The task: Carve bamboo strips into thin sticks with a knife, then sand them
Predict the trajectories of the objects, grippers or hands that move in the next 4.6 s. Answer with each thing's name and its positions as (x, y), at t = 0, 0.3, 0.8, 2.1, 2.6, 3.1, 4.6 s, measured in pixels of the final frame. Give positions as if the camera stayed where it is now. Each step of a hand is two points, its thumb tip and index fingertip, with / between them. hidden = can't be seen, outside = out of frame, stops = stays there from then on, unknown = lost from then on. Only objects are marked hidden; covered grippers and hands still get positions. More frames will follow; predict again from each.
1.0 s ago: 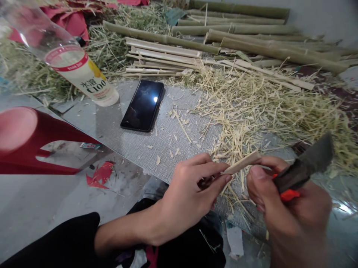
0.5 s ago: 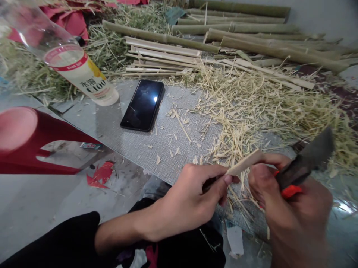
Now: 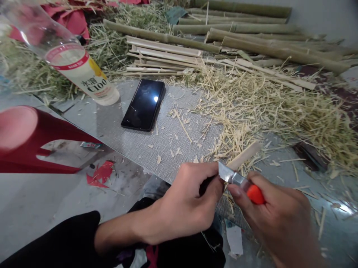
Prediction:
carved flat bamboo strip: (224, 173) (221, 173) (216, 168) (206, 132) (198, 127) (207, 115) (265, 130)
orange-handled knife: (246, 186) (245, 184) (244, 183) hidden (256, 139) (263, 138) (292, 129)
left hand: (223, 178)/(221, 199) (236, 196)/(228, 197) (240, 181)/(221, 191) (215, 127)/(224, 146) (206, 117)/(217, 127) (212, 96)/(211, 106) (275, 128)/(268, 120)

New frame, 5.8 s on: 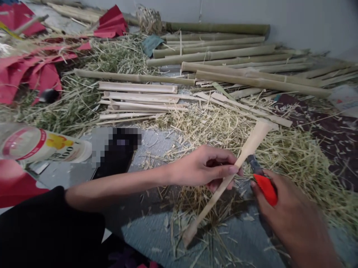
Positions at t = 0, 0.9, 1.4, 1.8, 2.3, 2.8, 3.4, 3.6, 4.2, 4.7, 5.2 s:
carved flat bamboo strip: (227, 181) (241, 178) (260, 197) (243, 172) (240, 167) (242, 166) (241, 172) (239, 173) (198, 178) (210, 169) (180, 126)
orange-handled knife: (263, 183) (256, 199) (256, 197) stops
folded maroon sandpaper: (287, 205) (287, 205) (287, 205) (287, 205) (287, 205) (287, 205) (287, 205) (287, 205) (294, 206) (300, 206) (279, 210)
left hand: (241, 171)/(240, 180) (249, 189)/(236, 200) (269, 215)/(251, 211) (252, 185)/(233, 193) (249, 180)/(231, 185) (253, 165)/(250, 180) (252, 178)/(250, 197) (257, 177)/(249, 199) (199, 196)/(197, 184) (198, 177)/(212, 171) (190, 137)/(181, 138)
right hand: (256, 183)/(261, 172) (258, 183)/(245, 175) (239, 137)/(197, 163) (294, 149)/(267, 156) (278, 158)/(282, 142) (288, 151)/(286, 129) (292, 156)/(282, 161) (299, 155)/(289, 141) (255, 204)/(261, 182) (293, 204)/(301, 190) unknown

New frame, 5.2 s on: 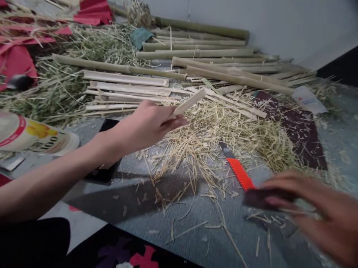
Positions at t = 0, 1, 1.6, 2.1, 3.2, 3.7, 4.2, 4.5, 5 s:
carved flat bamboo strip: (173, 113) (76, 108) (125, 118) (212, 169) (211, 169) (191, 157) (173, 119) (197, 179) (206, 174)
folded maroon sandpaper: (257, 184) (209, 193) (241, 152) (299, 157) (297, 154) (247, 175) (283, 172) (242, 173) (232, 167)
left hand: (183, 123)/(174, 126) (95, 92)/(112, 128) (142, 126)/(147, 130) (195, 177)/(209, 174) (207, 177)/(203, 169) (187, 159)/(189, 163) (164, 131)/(173, 118) (186, 189)/(198, 180) (193, 185)/(203, 175)

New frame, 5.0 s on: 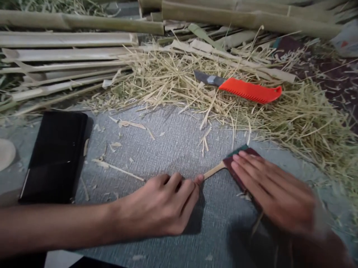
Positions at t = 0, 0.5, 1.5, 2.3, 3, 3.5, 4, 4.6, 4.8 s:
carved flat bamboo strip: (204, 176) (216, 171) stops
folded maroon sandpaper: (242, 165) (245, 175) (223, 196) (268, 198) (238, 185) (269, 195) (270, 184) (268, 211) (310, 230)
left hand: (188, 193)/(200, 178) (214, 193)/(212, 183) (217, 167)/(220, 184) (206, 179)/(200, 201) unknown
right hand: (249, 184)/(230, 167) (259, 181)/(259, 146) (311, 204)/(261, 173) (293, 187)/(309, 168) outside/(271, 143) (244, 193)/(226, 189) (248, 193)/(260, 187) (269, 212)/(282, 202) (268, 217)/(278, 207)

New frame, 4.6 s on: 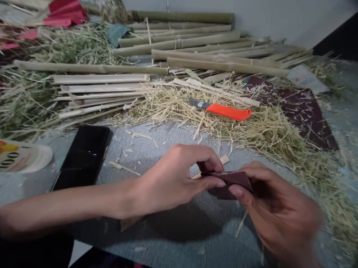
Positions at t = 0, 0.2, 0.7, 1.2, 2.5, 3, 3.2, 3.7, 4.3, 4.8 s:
carved flat bamboo strip: (195, 177) (195, 177) (195, 177) (202, 167) (200, 173) stops
folded maroon sandpaper: (229, 185) (249, 191) (233, 181) hidden (229, 166) (227, 170) (220, 176) (214, 183) (225, 171) (213, 185)
left hand: (224, 180)/(221, 180) (233, 186)/(223, 186) (227, 185)/(214, 180) (203, 181)/(208, 176) (196, 185)/(198, 182) (196, 184)/(197, 182) (196, 184)/(197, 181) (196, 184)/(197, 182) (196, 184)/(196, 183) (196, 185)/(194, 186)

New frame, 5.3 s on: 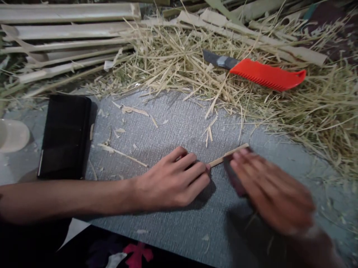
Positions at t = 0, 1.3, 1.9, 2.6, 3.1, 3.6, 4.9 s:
folded maroon sandpaper: (238, 171) (237, 172) (233, 170) (248, 168) (287, 156) (261, 159) (239, 160)
right hand: (251, 181)/(234, 162) (249, 176)/(235, 158) (248, 182)/(234, 162) (255, 181)/(239, 164) (296, 164)/(286, 141) (258, 168)/(247, 150) (250, 177)/(236, 158)

